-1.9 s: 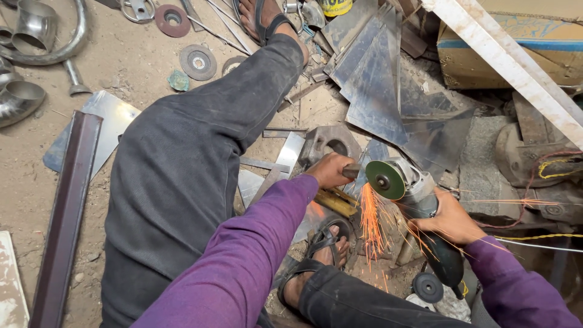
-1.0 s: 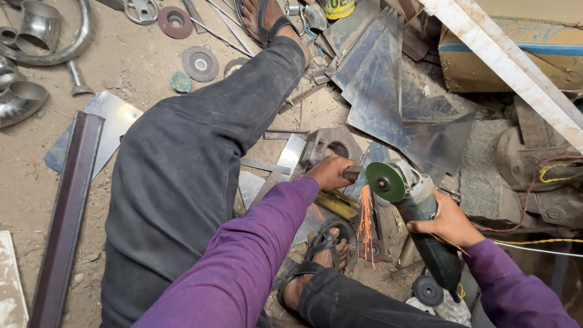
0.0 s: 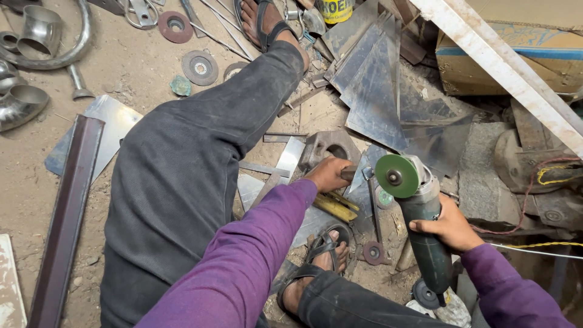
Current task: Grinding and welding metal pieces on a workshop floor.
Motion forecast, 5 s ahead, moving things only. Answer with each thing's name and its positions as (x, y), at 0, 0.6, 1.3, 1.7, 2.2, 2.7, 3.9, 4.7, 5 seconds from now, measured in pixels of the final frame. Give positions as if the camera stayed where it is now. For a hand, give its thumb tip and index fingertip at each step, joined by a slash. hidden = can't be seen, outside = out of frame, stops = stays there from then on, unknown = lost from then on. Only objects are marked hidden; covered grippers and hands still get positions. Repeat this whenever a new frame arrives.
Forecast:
angle grinder with green disc: (423, 219) (420, 221) (418, 220) (419, 220) (421, 215) (430, 215) (434, 216) (438, 207) (438, 206)
short square metal tube: (345, 172) (346, 172) (347, 174) (347, 174) (343, 166) (304, 185) (349, 157) (408, 219) (405, 220)
left hand: (350, 183)/(349, 175) (352, 181)/(350, 174) (352, 184)/(351, 176) (351, 183)/(353, 174) (350, 176)/(351, 162) (316, 186)/(311, 191) (349, 168)/(344, 152) (432, 261)/(421, 229) (429, 261)/(419, 226)
right hand: (413, 223)/(413, 202) (408, 226)/(408, 200) (406, 225)/(406, 199) (407, 225)/(407, 199) (413, 222)/(412, 202) (423, 215)/(423, 199) (428, 218)/(429, 204) (446, 203)/(416, 193) (444, 205)/(415, 198)

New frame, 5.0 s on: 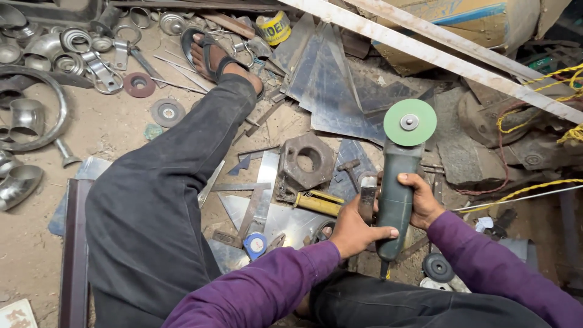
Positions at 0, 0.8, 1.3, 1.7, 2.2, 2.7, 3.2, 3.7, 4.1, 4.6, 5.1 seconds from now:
angle grinder with green disc: (400, 179) (395, 186) (395, 183) (384, 187) (375, 183) (375, 182) (371, 182) stops
short square metal tube: (367, 200) (368, 205) (342, 204) (294, 201) (291, 192) (293, 186) (298, 191) (296, 202) (288, 209) (303, 207) (315, 187)
left hand: (397, 233)/(382, 203) (398, 237)/(376, 206) (355, 218)/(346, 216) (304, 197)/(306, 198) (296, 185)/(299, 188) (299, 180)/(304, 179) (304, 188)/(310, 185) (298, 194)/(302, 204) (284, 189)/(281, 215) (310, 202)/(303, 219) (332, 191)/(324, 193)
right hand: (403, 177)/(380, 177) (396, 182)/(383, 184) (386, 187)/(388, 181) (377, 189)/(383, 182) (368, 189)/(377, 181) (367, 188)/(379, 179) (363, 193)/(381, 178) (360, 196)/(385, 177) (361, 199)/(385, 179) (360, 204)/(386, 183) (363, 210)/(389, 189)

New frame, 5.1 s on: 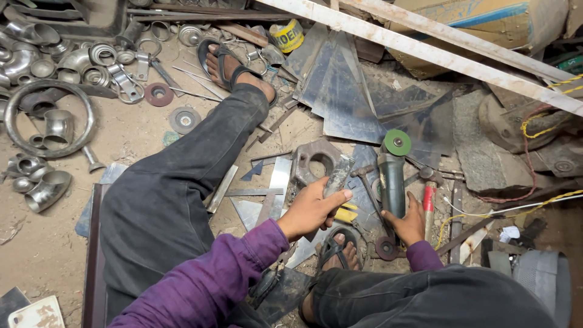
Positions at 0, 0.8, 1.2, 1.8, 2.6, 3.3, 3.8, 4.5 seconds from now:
short square metal tube: (332, 190) (337, 185) (335, 180) (310, 170) (314, 185) (309, 180) (320, 159) (267, 68)
left hand: (348, 193)/(341, 196) (347, 198)/(341, 188) (344, 195)/(339, 185) (315, 184)/(309, 173) (315, 206)/(310, 190) (312, 199)/(307, 183) (325, 176)/(319, 162) (267, 80)/(253, 72)
right hand: (383, 215)/(410, 193) (396, 229)/(414, 216) (413, 238)/(421, 228) (371, 232)/(373, 221) outside outside outside outside

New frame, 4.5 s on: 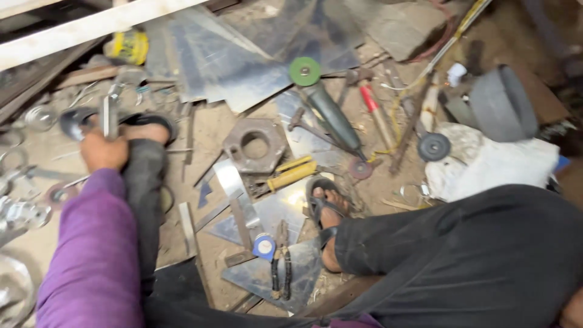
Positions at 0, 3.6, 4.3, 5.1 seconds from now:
short square metal tube: (109, 120) (255, 228) (260, 235) (239, 241)
left hand: (120, 131)/(100, 135) (264, 248)/(252, 242) (268, 255)/(255, 253) (253, 256)/(240, 251)

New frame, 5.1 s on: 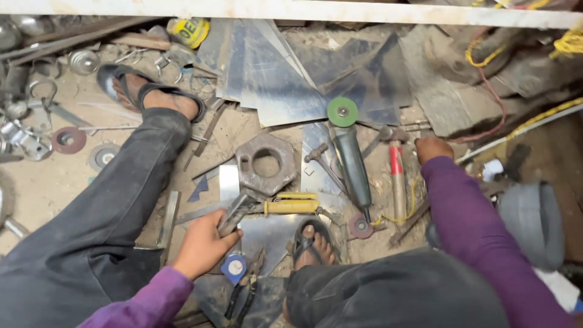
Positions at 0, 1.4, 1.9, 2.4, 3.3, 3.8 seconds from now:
short square metal tube: (233, 215) (104, 244) (84, 270) (414, 173) (389, 118) (438, 96)
yellow twisted power cord: (515, 133) hidden (545, 184) (545, 119) (519, 109) (524, 118)
white cable: (496, 143) hidden outside (564, 113) (512, 103) (580, 69)
left hand: (240, 235)/(231, 225) (187, 267)/(170, 265) (200, 274)/(189, 252) (438, 206)/(428, 187) (398, 133)/(383, 127) (435, 116)/(423, 106)

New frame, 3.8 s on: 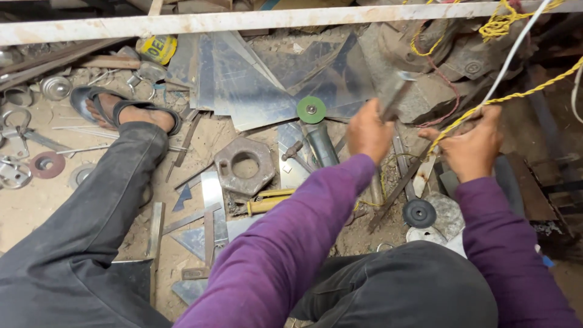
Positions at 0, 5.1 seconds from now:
yellow twisted power cord: (469, 113) (458, 153)
white cable: (506, 66) (483, 178)
left hand: (391, 119)/(379, 110) (47, 204)/(34, 164)

